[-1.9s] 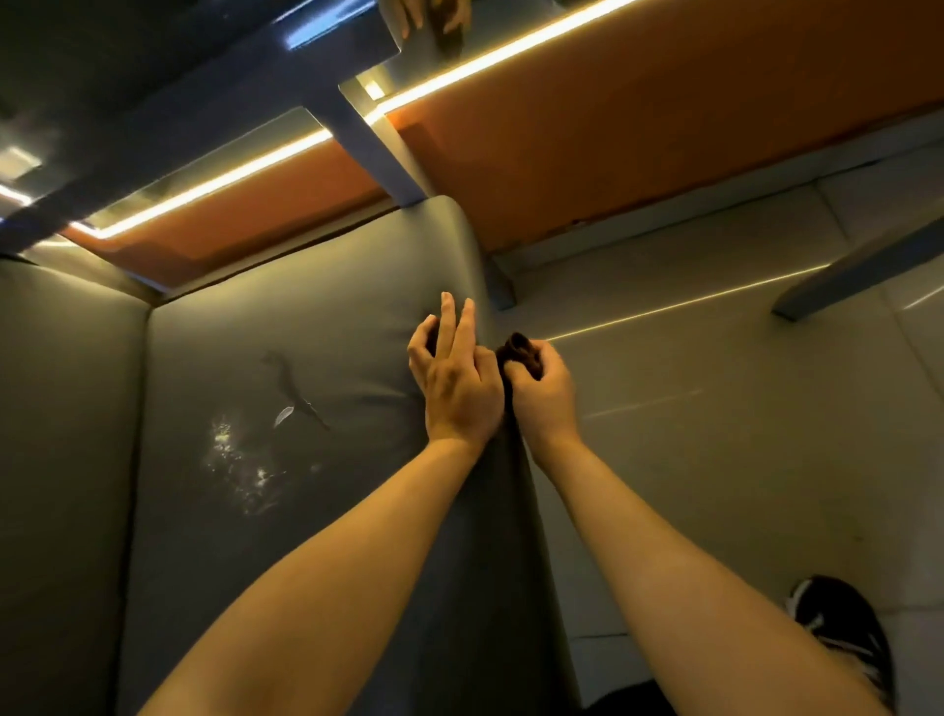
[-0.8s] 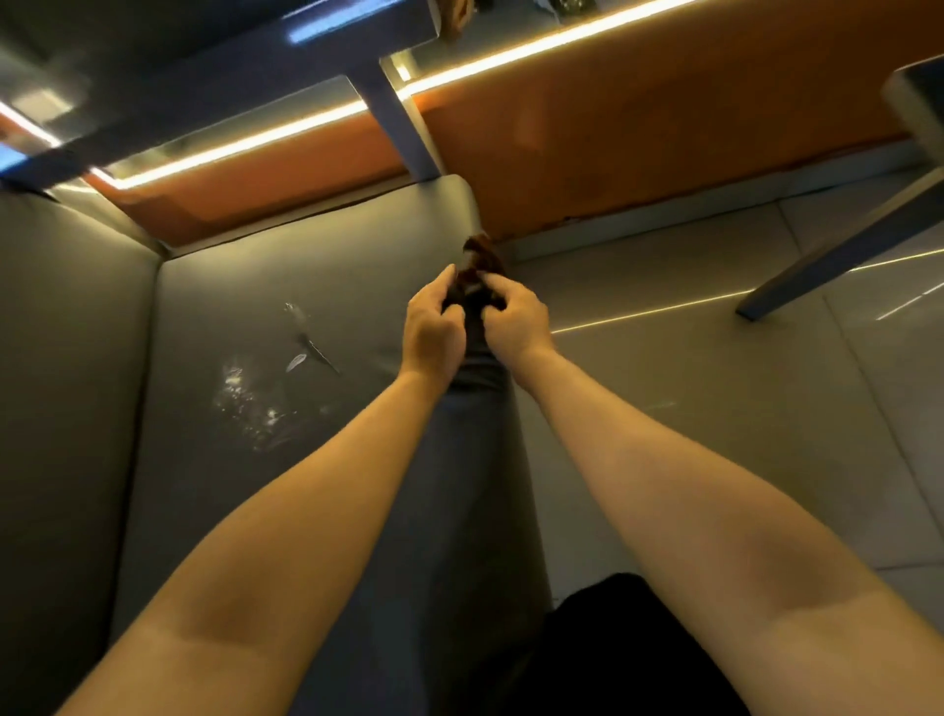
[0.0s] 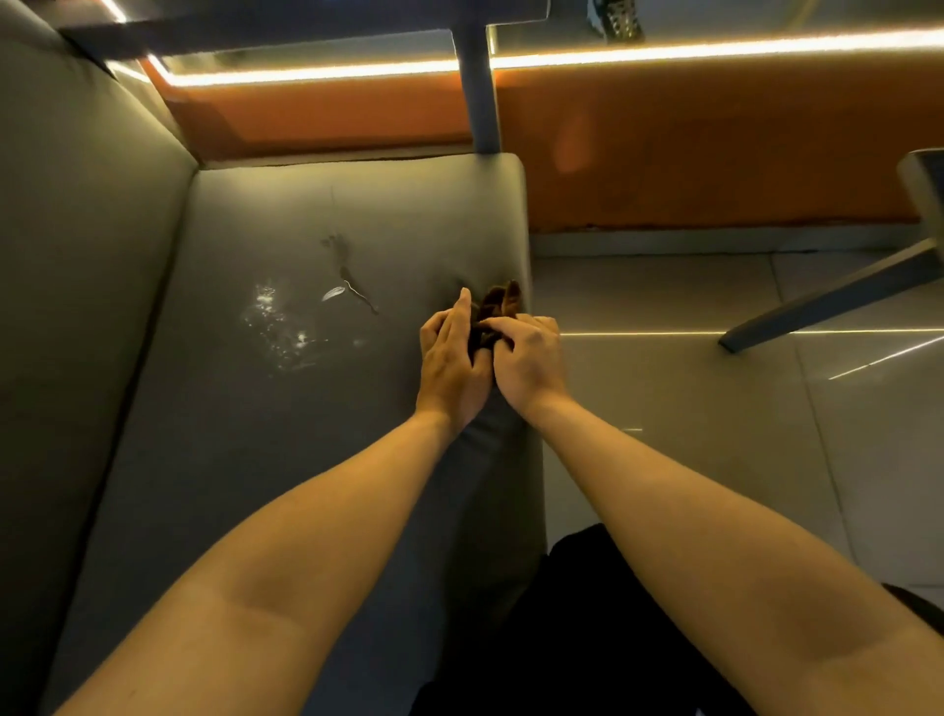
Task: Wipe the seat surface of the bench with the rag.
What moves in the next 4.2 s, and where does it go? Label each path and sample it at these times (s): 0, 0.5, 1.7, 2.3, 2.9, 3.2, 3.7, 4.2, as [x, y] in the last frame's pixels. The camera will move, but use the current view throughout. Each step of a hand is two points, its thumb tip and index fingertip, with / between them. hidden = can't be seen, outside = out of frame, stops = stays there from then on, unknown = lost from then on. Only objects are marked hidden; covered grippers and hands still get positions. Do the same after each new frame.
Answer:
dark brown rag: [491, 312] [442, 406] [305, 356] [270, 347] [222, 356] [322, 347] [332, 320] [318, 340]
left hand: [479, 346]/[461, 293] [438, 412]/[414, 361] [311, 371]/[309, 340] [277, 378]/[271, 344] [237, 378]/[225, 349] [309, 376]/[314, 339] [349, 347]/[348, 313] [307, 366]/[312, 334]
right hand: [504, 332]/[488, 321] [449, 403]/[450, 373] [329, 401]/[317, 368] [343, 407]/[323, 361] [344, 409]/[328, 368] [385, 382]/[371, 349] [404, 374]/[397, 341] [428, 385]/[416, 350]

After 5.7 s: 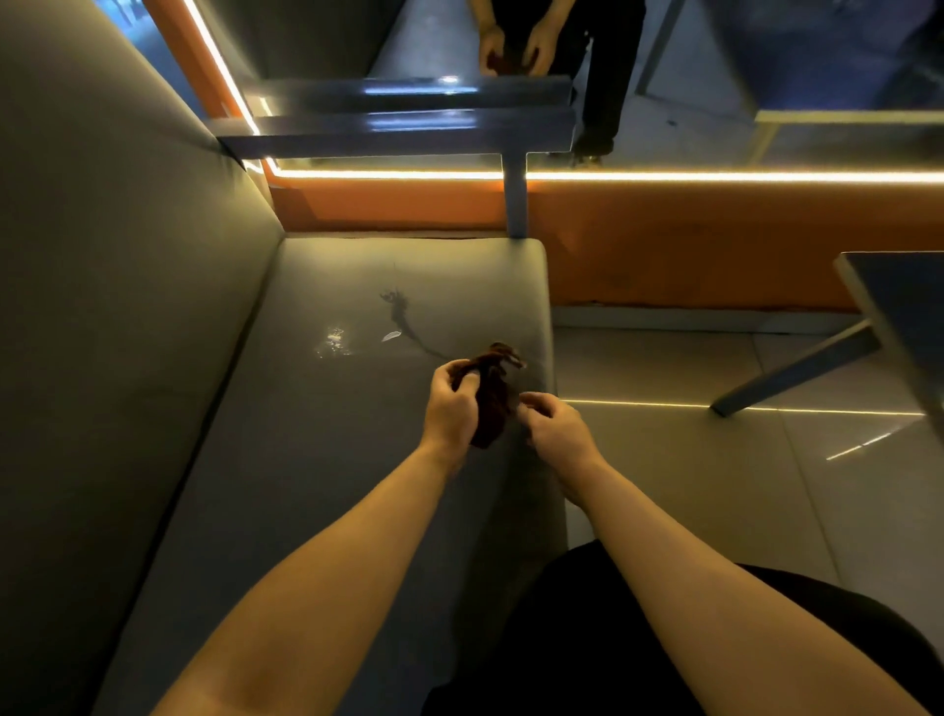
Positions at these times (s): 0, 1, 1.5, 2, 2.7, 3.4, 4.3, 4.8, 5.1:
dark brown rag: [490, 391] [460, 359] [493, 329] [421, 328] [462, 309] [457, 312] [410, 331] [556, 324] [465, 336]
left hand: [472, 372]/[473, 363] [442, 350]/[451, 341] [379, 384]/[360, 358] [380, 384]/[359, 355] [381, 384]/[352, 361] [380, 386]/[361, 361] [378, 386]/[363, 362] [468, 373]/[451, 343] [467, 382]/[446, 345]
right hand: [517, 405]/[517, 392] [466, 351]/[494, 311] [476, 344]/[496, 314] [434, 346]/[422, 317] [468, 331]/[464, 311] [453, 328]/[457, 318] [414, 352]/[400, 333] [553, 333]/[558, 316] [458, 348]/[454, 336]

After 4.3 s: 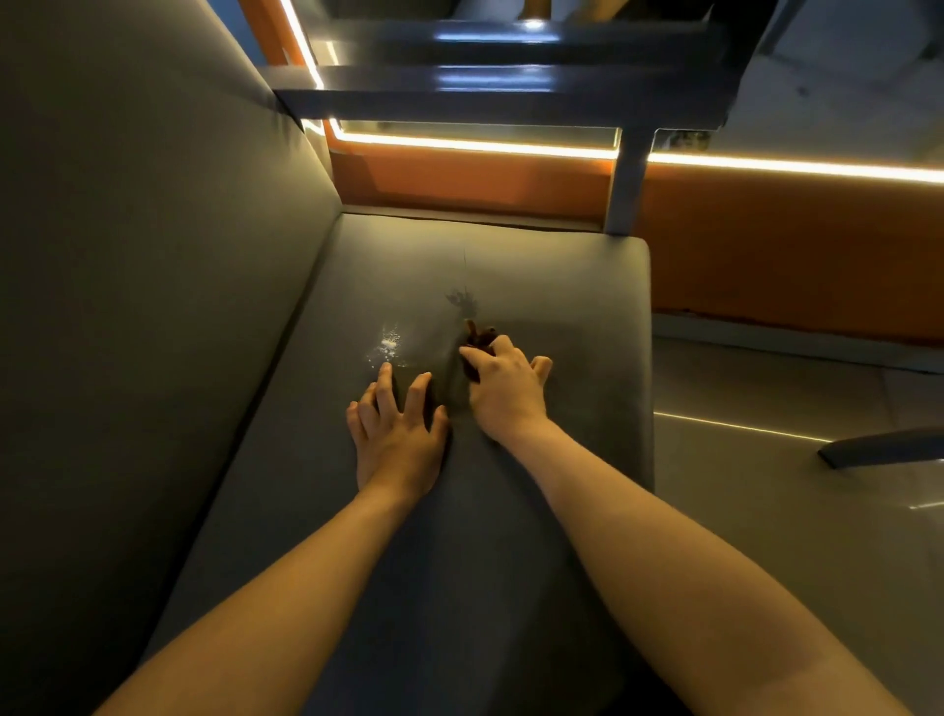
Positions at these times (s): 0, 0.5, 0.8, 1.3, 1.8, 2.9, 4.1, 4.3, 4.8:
dark brown rag: [479, 347] [661, 355] [547, 362] [411, 388] [346, 330] [426, 347] [312, 356] [399, 348] [357, 338]
left hand: [436, 410]/[420, 377] [546, 409]/[527, 367] [543, 419]/[522, 368] [434, 394]/[414, 360] [376, 352]/[372, 321] [435, 379]/[444, 360] [346, 395]/[339, 352] [430, 385]/[425, 345] [362, 381]/[360, 335]
right hand: [481, 374]/[467, 346] [657, 368]/[664, 344] [538, 377]/[532, 358] [413, 369]/[391, 377] [448, 399]/[446, 362] [456, 397]/[450, 357] [495, 399]/[513, 356] [502, 394]/[516, 356] [538, 400]/[534, 361]

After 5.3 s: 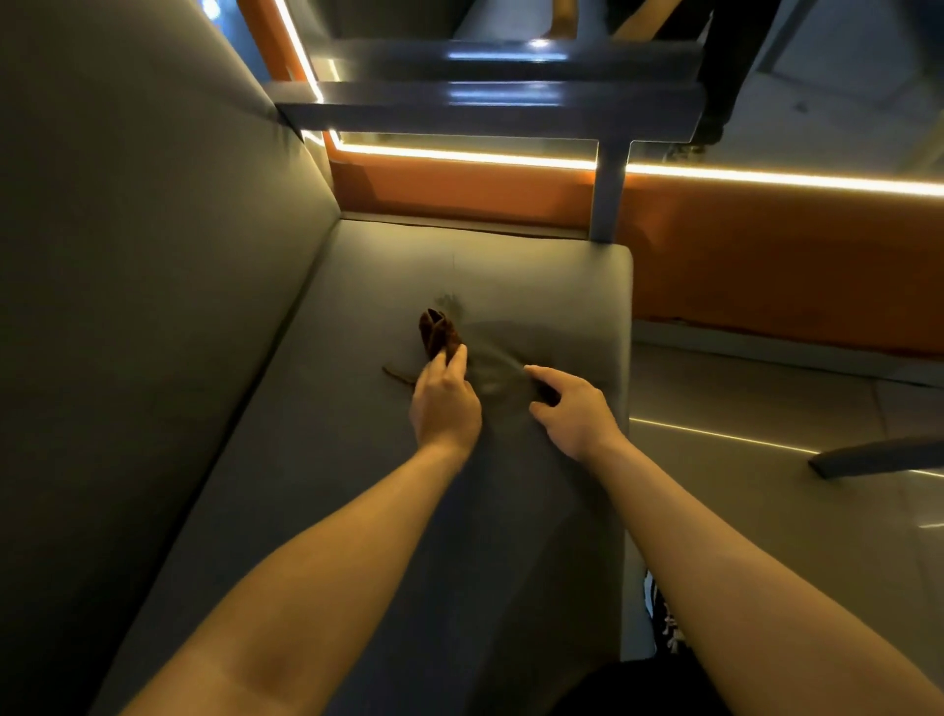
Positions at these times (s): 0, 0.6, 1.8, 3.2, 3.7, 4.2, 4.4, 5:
dark brown rag: [438, 337] [612, 395] [619, 302] [598, 317] [405, 298] [455, 287] [505, 297] [498, 282]
left hand: [451, 377]/[453, 343] [611, 396]/[617, 364] [583, 319]/[579, 287] [576, 313]/[574, 291] [398, 291]/[392, 280] [469, 309]/[466, 291] [518, 319]/[518, 301] [515, 308]/[510, 284]
right hand: [534, 402]/[530, 363] [631, 394]/[629, 367] [614, 321]/[610, 299] [602, 323]/[601, 305] [469, 319]/[473, 295] [509, 338]/[493, 322] [543, 336]/[532, 317] [589, 337]/[602, 310]

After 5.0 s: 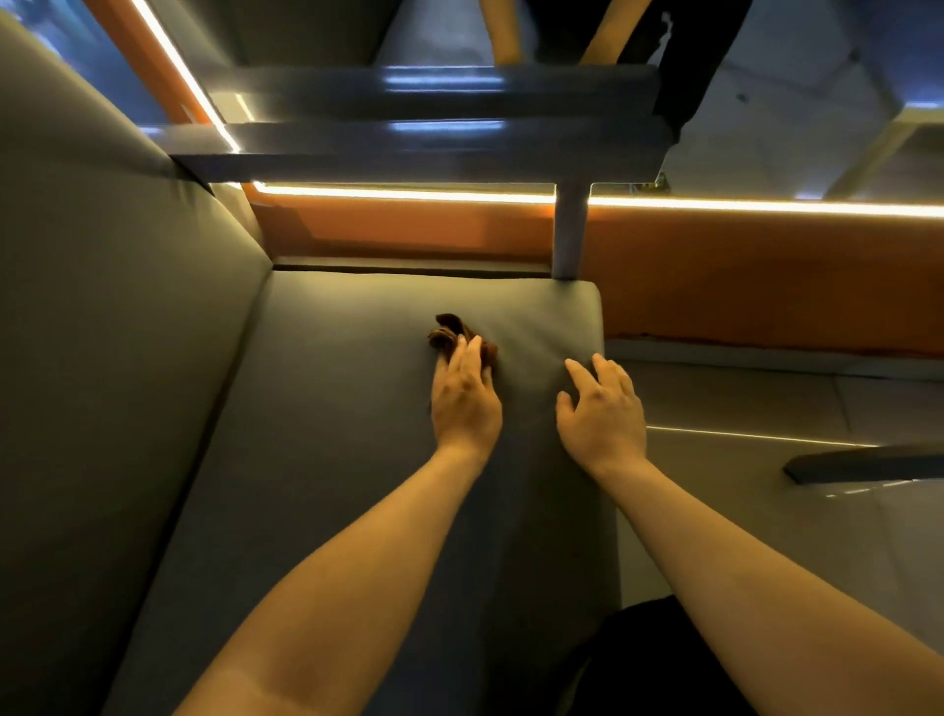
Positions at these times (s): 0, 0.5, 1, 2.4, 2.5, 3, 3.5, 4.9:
dark brown rag: [459, 338] [570, 345] [561, 316] [600, 351] [600, 346] [624, 283] [570, 323] [504, 277]
left hand: [480, 367]/[472, 338] [579, 379]/[582, 346] [580, 346]/[569, 318] [602, 347]/[589, 308] [603, 344]/[589, 308] [575, 347]/[559, 312] [567, 340]/[550, 314] [517, 303]/[511, 276]
right hand: [563, 394]/[574, 360] [599, 382]/[590, 367] [614, 386]/[610, 363] [611, 327]/[601, 311] [611, 318]/[602, 300] [617, 299]/[625, 265] [583, 342]/[566, 326] [565, 341]/[564, 313]

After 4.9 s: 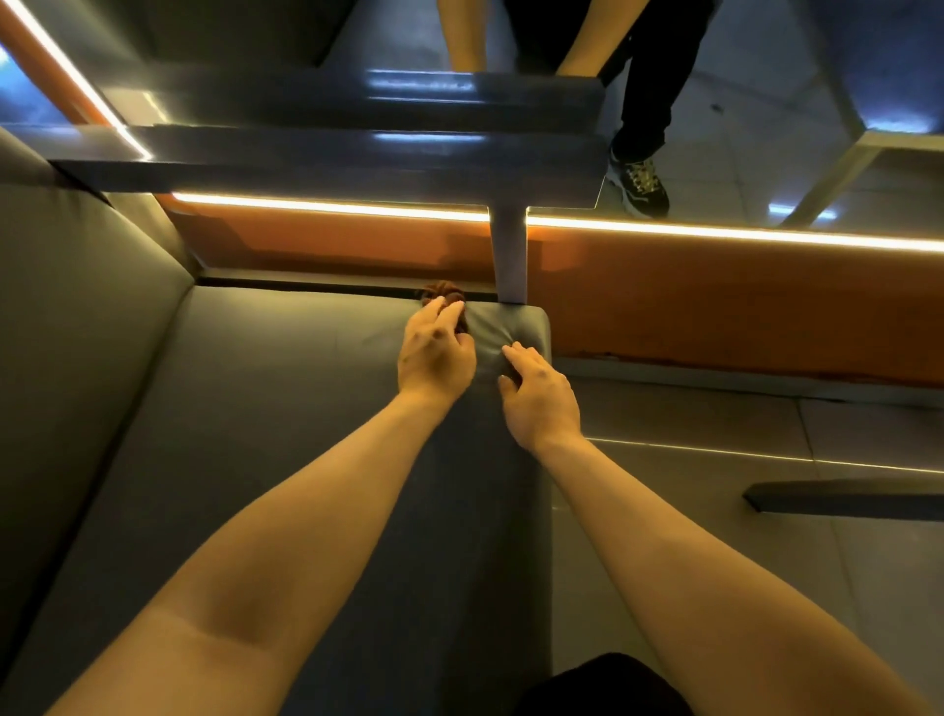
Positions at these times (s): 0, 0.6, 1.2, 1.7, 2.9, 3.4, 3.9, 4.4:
dark brown rag: [443, 301] [452, 302] [375, 341] [422, 333] [393, 298] [230, 301] [233, 327] [235, 368]
left hand: [455, 330]/[451, 300] [459, 338]/[465, 311] [371, 390]/[380, 350] [428, 387]/[432, 347] [391, 336]/[398, 305] [217, 346]/[227, 314] [242, 375]/[250, 339] [222, 424]/[231, 379]
right hand: [505, 373]/[507, 342] [515, 378]/[514, 347] [494, 397]/[489, 354] [461, 380]/[460, 341] [408, 364]/[415, 332] [343, 373]/[344, 337] [345, 377]/[344, 341] [364, 444]/[339, 397]

